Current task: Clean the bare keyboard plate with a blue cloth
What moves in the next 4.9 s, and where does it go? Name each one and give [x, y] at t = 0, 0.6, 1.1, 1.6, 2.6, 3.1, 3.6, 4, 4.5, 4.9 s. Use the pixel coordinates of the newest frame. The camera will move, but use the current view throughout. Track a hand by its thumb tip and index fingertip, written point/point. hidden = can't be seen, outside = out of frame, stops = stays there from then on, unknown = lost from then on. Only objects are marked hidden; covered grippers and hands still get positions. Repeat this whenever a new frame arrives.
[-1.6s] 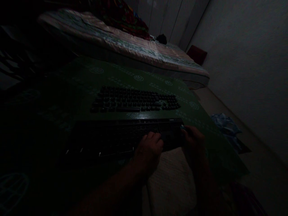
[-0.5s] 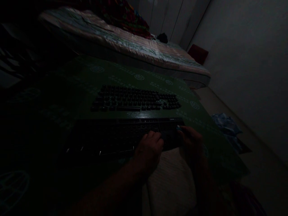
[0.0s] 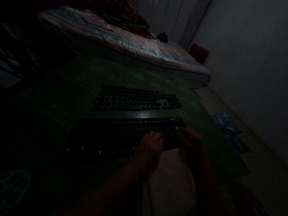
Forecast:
blue cloth: [177, 130] [177, 130] [177, 131] [170, 127] [160, 130] [158, 130] [159, 130] [159, 131] [159, 133] [160, 134]
bare black keyboard plate: [127, 138] [128, 138] [130, 135] [121, 134] [112, 134] [111, 132] [110, 133] [110, 132] stops
left hand: [161, 147]/[162, 146] [160, 146]/[162, 146] [159, 145]/[161, 145] [152, 142]/[155, 141] [139, 145]/[141, 144] stops
right hand: [178, 134]/[177, 132] [179, 135]/[178, 131] [177, 134]/[176, 130] [170, 129]/[168, 127] [161, 133]/[160, 130] [160, 133]/[158, 130] [158, 134]/[156, 132] [158, 135]/[156, 134] [159, 138]/[157, 135] [160, 138]/[158, 136]

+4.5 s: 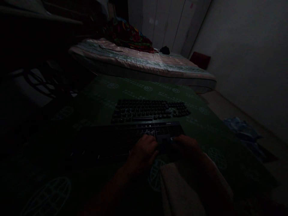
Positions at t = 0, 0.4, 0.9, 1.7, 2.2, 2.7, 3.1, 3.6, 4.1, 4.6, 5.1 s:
right hand: [173, 145]/[171, 142] [175, 145]/[172, 143] [177, 145]/[174, 142] [178, 144]/[176, 141] [177, 139]/[177, 140] [177, 139]/[177, 139] [177, 139]/[178, 139] [175, 133]/[174, 133] [175, 134]/[175, 135] [176, 134]/[176, 135] [172, 133]/[173, 133]

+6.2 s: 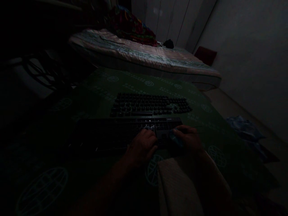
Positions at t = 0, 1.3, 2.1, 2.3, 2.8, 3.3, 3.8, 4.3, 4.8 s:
blue cloth: [176, 138] [176, 134] [182, 134] [179, 134] [180, 134] [183, 138] [187, 138] [189, 136] [184, 139]
right hand: [173, 130]/[174, 131] [175, 128]/[176, 129] [182, 127]/[183, 128] [178, 127]/[179, 127] [179, 126]/[180, 129] [180, 130]/[181, 131] [184, 130]/[186, 131] [187, 128]/[188, 129] [182, 132]/[183, 133]

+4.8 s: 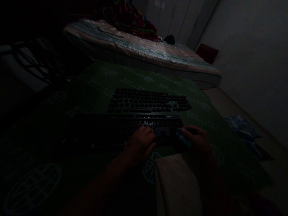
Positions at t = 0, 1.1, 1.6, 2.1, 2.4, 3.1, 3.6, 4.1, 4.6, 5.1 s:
blue cloth: [183, 137] [191, 137] [186, 135] [185, 135] [185, 134] [188, 138] [184, 140] [187, 139] [190, 141] [195, 140]
right hand: [181, 130]/[182, 131] [188, 129]/[190, 129] [184, 127]/[186, 129] [183, 127]/[185, 128] [184, 127]/[185, 128] [185, 131]/[187, 131] [181, 133]/[182, 132] [185, 131]/[186, 132] [187, 135]/[188, 134] [192, 132]/[193, 132]

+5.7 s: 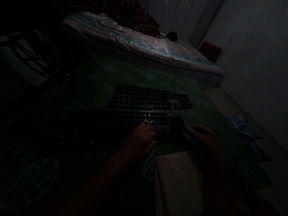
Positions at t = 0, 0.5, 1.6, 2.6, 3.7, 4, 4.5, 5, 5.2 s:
blue cloth: [189, 136] [187, 134] [187, 134] [183, 139] [181, 138] [185, 137] [182, 137] stops
right hand: [187, 129]/[188, 129] [186, 126]/[187, 127] [186, 126]/[187, 127] [182, 131]/[182, 132] [179, 130]/[180, 130] [182, 130]/[183, 131] [180, 128]/[180, 129] stops

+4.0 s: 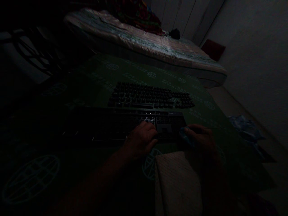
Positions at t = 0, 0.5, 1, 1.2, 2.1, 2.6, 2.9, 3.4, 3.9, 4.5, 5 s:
blue cloth: [186, 136] [183, 136] [181, 137] [183, 137] [183, 134] [177, 133] [182, 130] [176, 128] [182, 126] [181, 132] [179, 128]
right hand: [183, 129]/[184, 130] [181, 127]/[181, 128] [179, 130]/[180, 131] [180, 128]/[180, 130] [180, 126]/[181, 127] [174, 125]/[175, 126] [181, 121]/[181, 123] [175, 121]/[176, 122] [180, 119]/[180, 120] [178, 124]/[180, 125] [177, 121]/[179, 122]

